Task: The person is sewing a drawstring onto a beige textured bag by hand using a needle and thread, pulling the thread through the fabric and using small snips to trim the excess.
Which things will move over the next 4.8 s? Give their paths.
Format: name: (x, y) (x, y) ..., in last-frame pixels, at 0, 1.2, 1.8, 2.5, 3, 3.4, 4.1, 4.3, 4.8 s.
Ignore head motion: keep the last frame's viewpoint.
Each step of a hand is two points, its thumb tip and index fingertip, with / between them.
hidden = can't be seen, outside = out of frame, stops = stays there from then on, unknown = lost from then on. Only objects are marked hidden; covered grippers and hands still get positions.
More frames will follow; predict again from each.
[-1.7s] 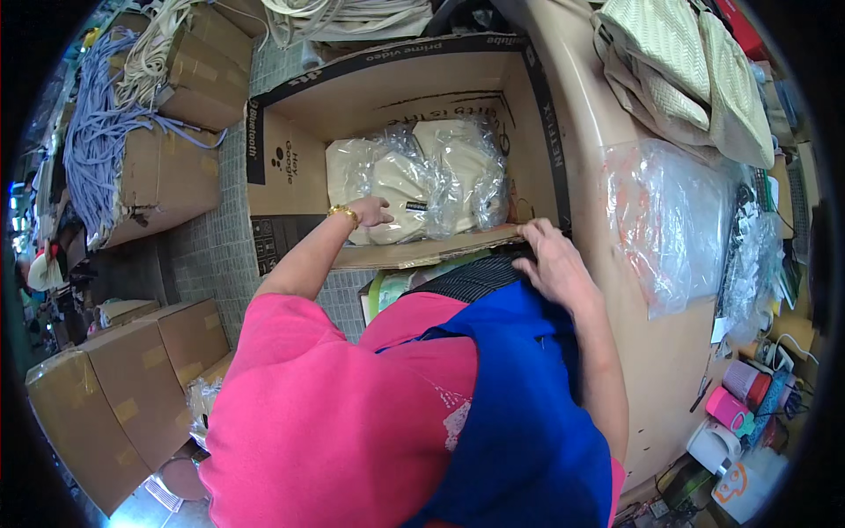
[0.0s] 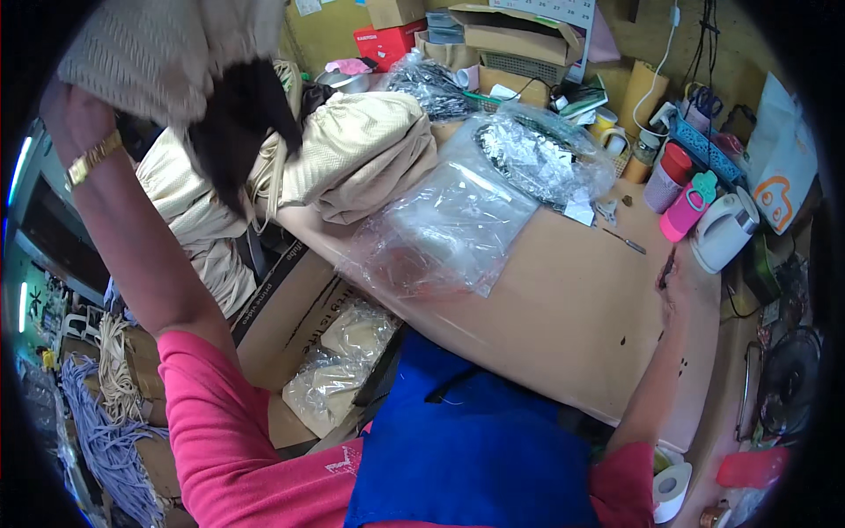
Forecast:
beige woven drawstring bag with dark brown lining: (185, 59) (484, 183) (511, 255) stops
small black thread snips: (665, 269) (650, 319) (536, 330) (551, 330) (531, 341) (509, 342) (525, 337) (519, 331) (509, 330)
right hand: (666, 275)/(670, 256) (635, 296)/(629, 293) (516, 330)/(521, 321) (534, 338)/(544, 328) (522, 342)/(525, 326) (503, 347)/(510, 341) (511, 340)/(520, 328) stops

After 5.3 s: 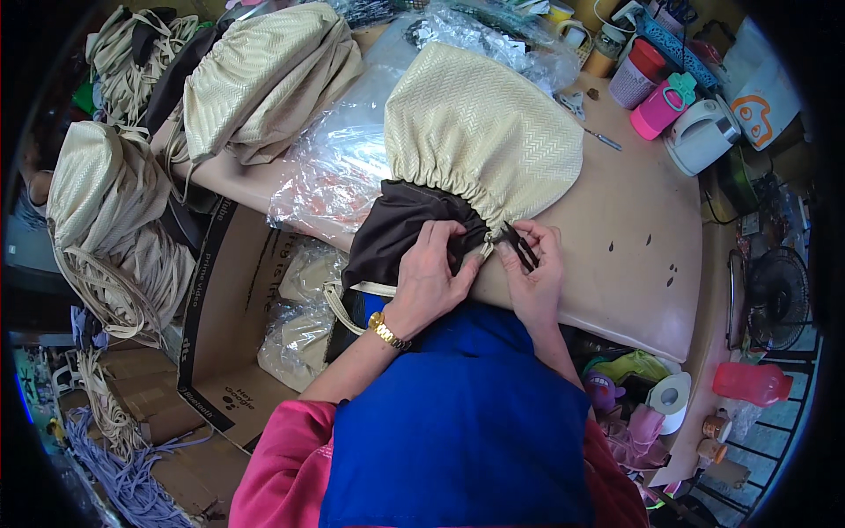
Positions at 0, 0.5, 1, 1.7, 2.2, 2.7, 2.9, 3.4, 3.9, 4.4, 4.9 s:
beige woven drawstring bag with dark brown lining: (469, 156) (468, 157) (468, 158) (466, 158) (465, 161) (499, 135) (493, 139) (496, 144) (494, 136) (490, 141) (488, 144)
small black thread snips: (520, 247) (508, 254) (505, 254) (478, 258) (531, 221) (642, 114) (530, 226) (542, 262) (517, 183) (467, 224) (478, 255)
left hand: (474, 258)/(460, 233) (464, 250)/(458, 237) (443, 236)/(448, 251) (450, 244)/(450, 255) (450, 259)/(451, 272) (466, 294)/(458, 293) (444, 261)/(441, 239) (411, 224)/(408, 218) (440, 244)/(438, 229) (417, 231)/(420, 200) (427, 256)/(429, 230)
right hand: (503, 246)/(515, 232) (493, 256)/(505, 237) (488, 259)/(502, 236) (485, 268)/(499, 263) (518, 219)/(545, 206) (623, 109)/(625, 109) (509, 216)/(507, 211) (535, 265)/(539, 243) (494, 196)/(486, 185) (442, 232)/(447, 226) (451, 264)/(466, 259)

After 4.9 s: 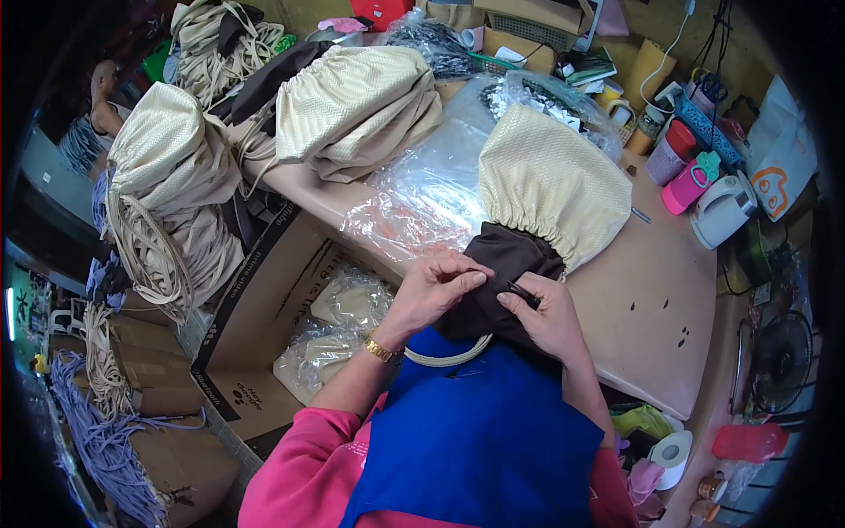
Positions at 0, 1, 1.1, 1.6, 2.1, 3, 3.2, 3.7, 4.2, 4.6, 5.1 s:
small black thread snips: (524, 294) (530, 293) (547, 286) (541, 299) (535, 278) (518, 304) (514, 308) (509, 318) (532, 309) (523, 309) (499, 306)
left hand: (484, 288)/(486, 269) (500, 306)/(494, 276) (499, 304)/(497, 284) (486, 299)/(486, 278) (489, 299)/(485, 265) (471, 290)/(473, 294) (472, 290)/(472, 294) (474, 294)/(471, 294) (474, 306)/(466, 279) (469, 293)/(468, 282) (447, 286)/(454, 292)
right hand: (501, 298)/(513, 297) (508, 286)/(514, 283) (520, 275)/(528, 277) (507, 301)/(517, 274) (500, 276)/(506, 282) (515, 317)/(529, 291) (511, 319)/(528, 300) (505, 321)/(527, 308) (506, 309)/(525, 285) (503, 308)/(513, 291) (495, 318)/(511, 292)

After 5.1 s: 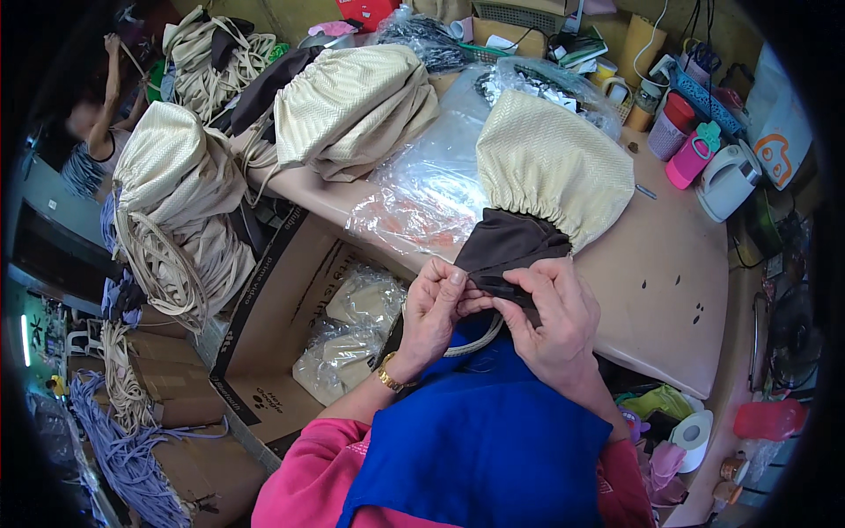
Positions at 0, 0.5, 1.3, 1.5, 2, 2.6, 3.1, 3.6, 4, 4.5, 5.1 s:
small black thread snips: (504, 289) (488, 288) (516, 276) (499, 289) (523, 273) (516, 295) (514, 303) (527, 301) (540, 293) (543, 308) (550, 288)
left hand: (452, 273)/(460, 279) (459, 275)/(463, 282) (487, 298)/(473, 278) (495, 304)/(486, 271) (489, 300)/(487, 290) (467, 286)/(468, 293) (472, 290)/(466, 296) (470, 293)/(466, 296) (493, 318)/(479, 275) (487, 315)/(478, 268) (498, 317)/(488, 316)
right hand: (502, 301)/(515, 274) (505, 300)/(506, 280) (488, 289)/(492, 278) (492, 290)/(494, 278) (493, 271)/(506, 275) (502, 306)/(513, 279) (502, 310)/(515, 296) (495, 302)/(502, 288) (513, 296)/(514, 303) (512, 305)/(514, 294) (517, 296)/(520, 299)

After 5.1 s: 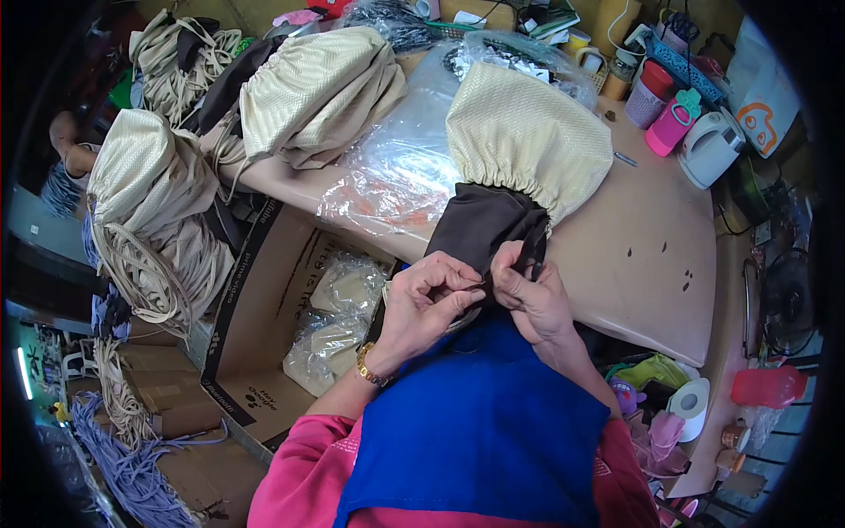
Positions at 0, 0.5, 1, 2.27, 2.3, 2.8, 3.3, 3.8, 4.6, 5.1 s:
small black thread snips: (531, 260) (549, 277) (520, 289) (535, 294) (531, 295) (530, 289) (530, 265) (553, 287) (530, 324) (573, 259)
left hand: (479, 294)/(468, 293) (461, 288)/(468, 279) (470, 293)/(474, 284) (480, 298)/(481, 289) (479, 297)/(480, 289) (479, 293)/(480, 287) (476, 288)/(481, 286) (473, 294)/(477, 280) (482, 301)/(480, 295) (466, 253)/(454, 227)
right hand: (496, 270)/(500, 274) (502, 285)/(507, 283) (485, 294)/(489, 294) (509, 292)/(508, 298) (506, 291)/(503, 294) (496, 289)/(501, 284) (508, 265)/(503, 282) (505, 299)/(513, 300) (504, 298)/(505, 299) (548, 250)/(563, 244)

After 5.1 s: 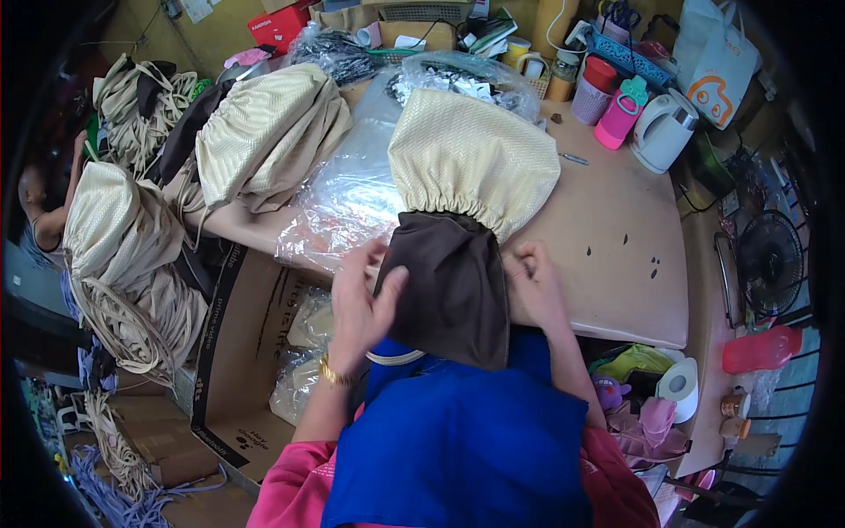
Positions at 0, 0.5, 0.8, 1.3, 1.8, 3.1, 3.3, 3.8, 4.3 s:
beige woven drawstring bag with dark brown lining: (469, 182) (491, 185) (500, 191) (500, 196) (496, 198) (497, 188) (500, 184) (478, 119) (508, 175)
small black thread snips: (526, 268) (561, 260) (612, 263) (535, 292) (566, 279) (593, 211) stops
left hand: (416, 279)/(401, 255) (449, 252)/(447, 266) (456, 285)/(447, 291) (484, 289)/(472, 288) (466, 297)/(462, 288) (501, 242)/(500, 219) (497, 226)/(497, 212) (523, 154)/(514, 135) (532, 141)/(535, 122)
right hand: (501, 263)/(516, 254) (543, 269)/(554, 249) (598, 264)/(606, 252) (522, 302)/(525, 293) (552, 282)/(554, 278) (544, 344)/(546, 335) (530, 328)/(539, 325) (494, 190)/(492, 171) (488, 194)/(486, 177)

